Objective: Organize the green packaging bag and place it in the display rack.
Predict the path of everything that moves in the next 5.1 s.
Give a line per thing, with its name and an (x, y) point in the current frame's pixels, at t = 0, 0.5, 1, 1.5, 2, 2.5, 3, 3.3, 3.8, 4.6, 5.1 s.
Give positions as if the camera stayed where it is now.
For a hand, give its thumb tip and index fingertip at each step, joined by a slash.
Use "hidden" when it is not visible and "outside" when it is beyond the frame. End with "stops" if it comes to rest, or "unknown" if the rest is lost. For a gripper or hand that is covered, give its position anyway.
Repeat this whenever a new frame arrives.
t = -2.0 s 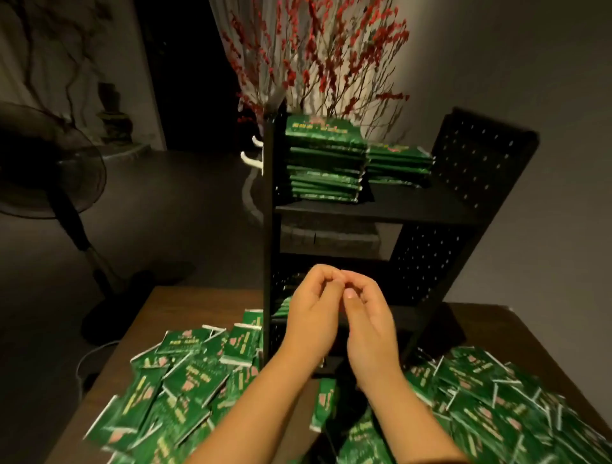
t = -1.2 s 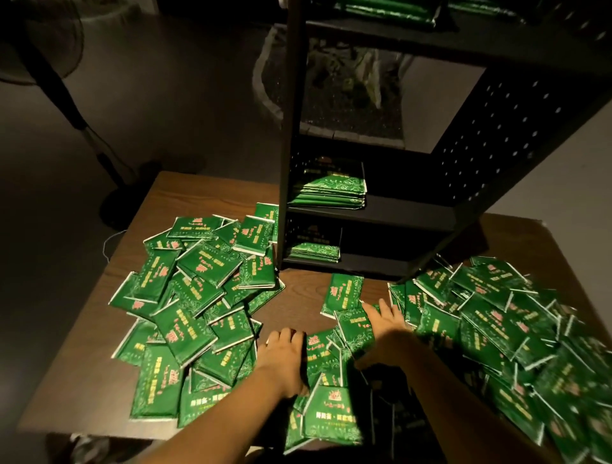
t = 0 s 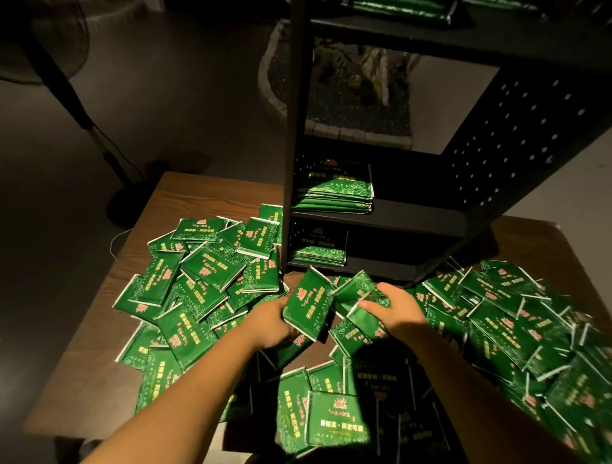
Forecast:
stack of green packets: (333, 308) (325, 313) (327, 324) (344, 317) (323, 313) (301, 290) (317, 309) (311, 317) (306, 322) (308, 315) (347, 269)
left hand: (295, 327)/(301, 308) (292, 344)/(287, 297) (310, 349)/(307, 293) (290, 356)/(292, 337) (337, 309)/(321, 299) (303, 290)/(308, 293) (300, 278)/(288, 266) (300, 325)/(294, 301) (284, 336)/(286, 306) (286, 326)/(283, 302) (324, 272)/(322, 264)
right hand: (359, 303)/(376, 281) (355, 295)/(361, 304) (343, 295)/(366, 305) (369, 289)/(389, 297) (345, 279)/(343, 284) (305, 302)/(341, 289) (313, 312)/(343, 296) (320, 321)/(338, 292) (318, 338)/(325, 305) (321, 324)/(340, 297) (363, 262)/(370, 245)

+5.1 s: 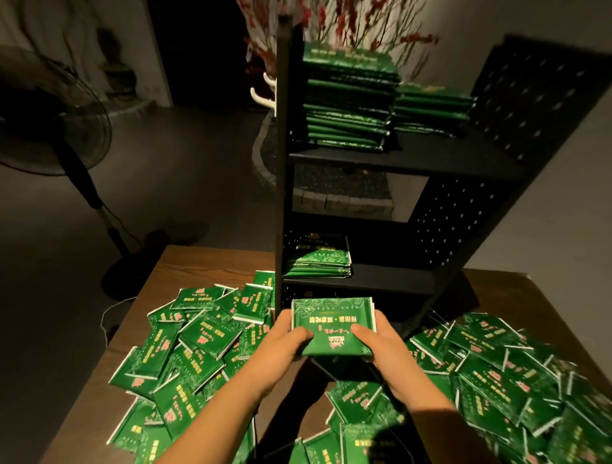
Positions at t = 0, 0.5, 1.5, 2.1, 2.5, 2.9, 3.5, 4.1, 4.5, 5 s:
stack of green packets: (333, 326) (405, 231) (443, 59) (432, 63) (431, 66) (431, 63) (437, 66) (437, 66) hidden hidden
left hand: (314, 330)/(312, 324) (365, 237)/(367, 225) (455, 121)/(449, 96) (448, 116)/(440, 92) (453, 112)/(443, 83) (454, 113)/(448, 65) (424, 165)/(438, 167) (326, 344)/(329, 349) outside/(300, 406) (312, 456)/(302, 431)
right hand: (346, 319)/(354, 304) (426, 236)/(422, 215) (467, 57)/(463, 66) (447, 56)/(438, 78) (464, 22)/(448, 71) (465, 31)/(453, 62) (432, 167)/(415, 157) (332, 344)/(322, 342) (367, 391)/(343, 352) (340, 402)/(333, 348)

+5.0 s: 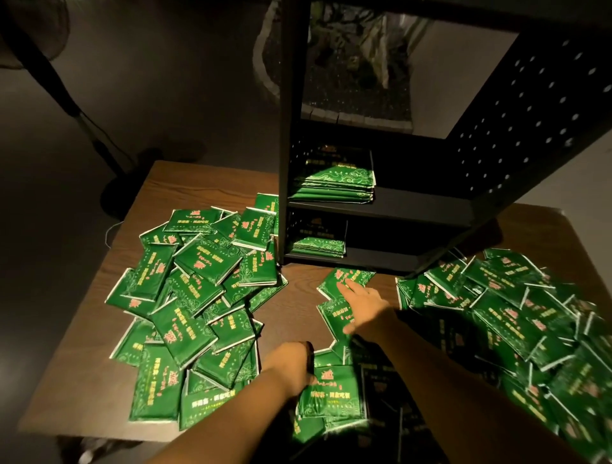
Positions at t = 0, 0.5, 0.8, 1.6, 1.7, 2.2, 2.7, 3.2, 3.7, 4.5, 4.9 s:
stack of green packets: (333, 368) (338, 342) (343, 344) (335, 307) (333, 303) (326, 300) (332, 306) (325, 318) (323, 310) (329, 304) (326, 311)
left hand: (314, 379)/(305, 356) (306, 350)/(300, 337) (323, 368)/(316, 346) (287, 312)/(284, 306) (283, 308)/(282, 303) (297, 301)/(298, 292) (325, 305)/(322, 293) (300, 303)/(306, 299) (330, 310)/(320, 293) (319, 311)/(309, 279) (309, 325)/(309, 299)
right hand: (345, 332)/(340, 280) (343, 320)/(371, 282) (367, 319)/(370, 303) (366, 298)/(384, 299) (362, 299)/(370, 302) (336, 302)/(349, 291) (328, 301)/(358, 288) (353, 342)/(350, 304) (328, 307)/(348, 272) (332, 317)/(355, 292) (336, 324)/(344, 304)

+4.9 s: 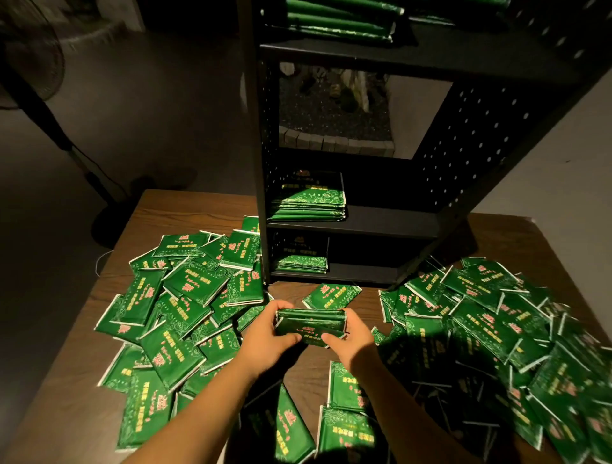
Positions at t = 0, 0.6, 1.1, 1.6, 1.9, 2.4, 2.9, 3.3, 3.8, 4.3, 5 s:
stack of green packets: (311, 325) (313, 334) (313, 333) (355, 261) (411, 168) (505, 11) (464, 3) (473, 15) (473, 15) hidden hidden
stack of green packets: hidden hidden hidden hidden hidden hidden hidden hidden hidden (320, 430) (302, 408)
left hand: (295, 340)/(293, 315) (290, 349)/(291, 325) (290, 339)/(288, 325) (323, 261)/(330, 249) (360, 165)/(372, 149) (508, 52)/(512, 74) (508, 66)/(488, 48) (475, 79)/(492, 68) (321, 266)/(326, 267) (285, 378)/(286, 349) (288, 386)/(280, 364)
right hand: (322, 338)/(329, 318) (329, 348)/(335, 322) (332, 342)/(341, 316) (382, 263)/(379, 239) (453, 170)/(457, 135) outside outside/(505, 19) (525, 46)/(508, 36) (347, 284)/(344, 289) (331, 327)/(329, 308) (352, 316)/(333, 300)

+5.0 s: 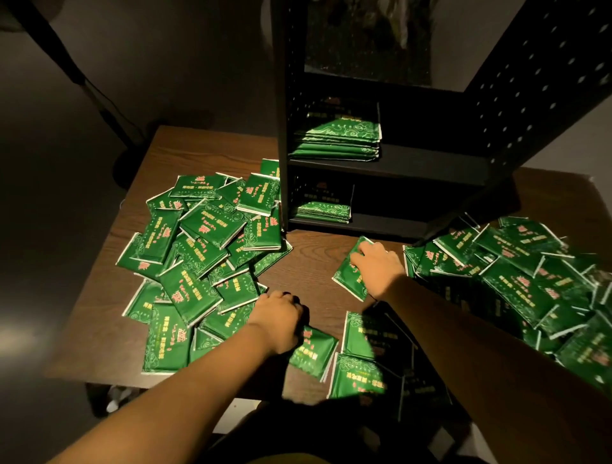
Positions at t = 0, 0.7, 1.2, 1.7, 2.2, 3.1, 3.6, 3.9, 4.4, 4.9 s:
stack of green packets: (316, 352) (371, 362) (390, 332) (358, 294) (335, 298) (330, 294) (327, 284) (325, 286) (325, 283) (359, 231)
left hand: (302, 331)/(295, 310) (364, 361)/(372, 348) (365, 380)/(372, 305) (332, 314)/(308, 290) (328, 293)/(318, 302) (312, 309)/(325, 282) (316, 299)/(310, 267) (303, 300)/(304, 276) (308, 295)/(300, 275) (343, 232)/(334, 218)
right hand: (372, 270)/(353, 252) (362, 263)/(355, 247) (395, 291)/(411, 289) (383, 293)/(387, 304) (338, 293)/(364, 288) (329, 315)/(338, 270) (333, 301)/(346, 260) (337, 296)/(350, 274) (339, 295)/(346, 272) (374, 228)/(409, 211)

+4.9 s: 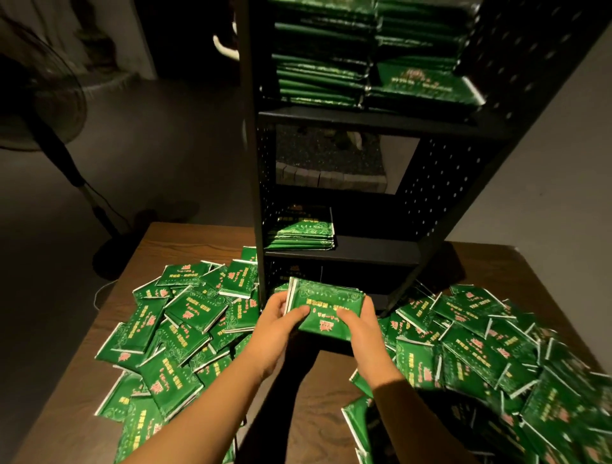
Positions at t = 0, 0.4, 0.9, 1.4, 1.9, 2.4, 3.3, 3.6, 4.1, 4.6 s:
stack of green packets: (325, 307) (359, 231) (455, 104) (427, 52) (425, 61) (430, 57) (434, 58) (434, 58) hidden hidden
left hand: (312, 309)/(304, 297) (351, 247)/(356, 241) (443, 114)/(447, 124) (456, 63)/(454, 89) (445, 67)/(460, 69) (440, 82)/(466, 66) (364, 174)/(374, 179) (289, 259)/(295, 264) (234, 363)/(220, 319) (227, 396)/(202, 340)
right hand: (337, 304)/(365, 287) (376, 241)/(389, 219) (474, 130)/(503, 99) (468, 30)/(458, 59) outside/(482, 40) (527, 13)/(489, 37) (370, 174)/(370, 172) (294, 260)/(291, 260) (250, 344)/(252, 328) (216, 357)/(248, 350)

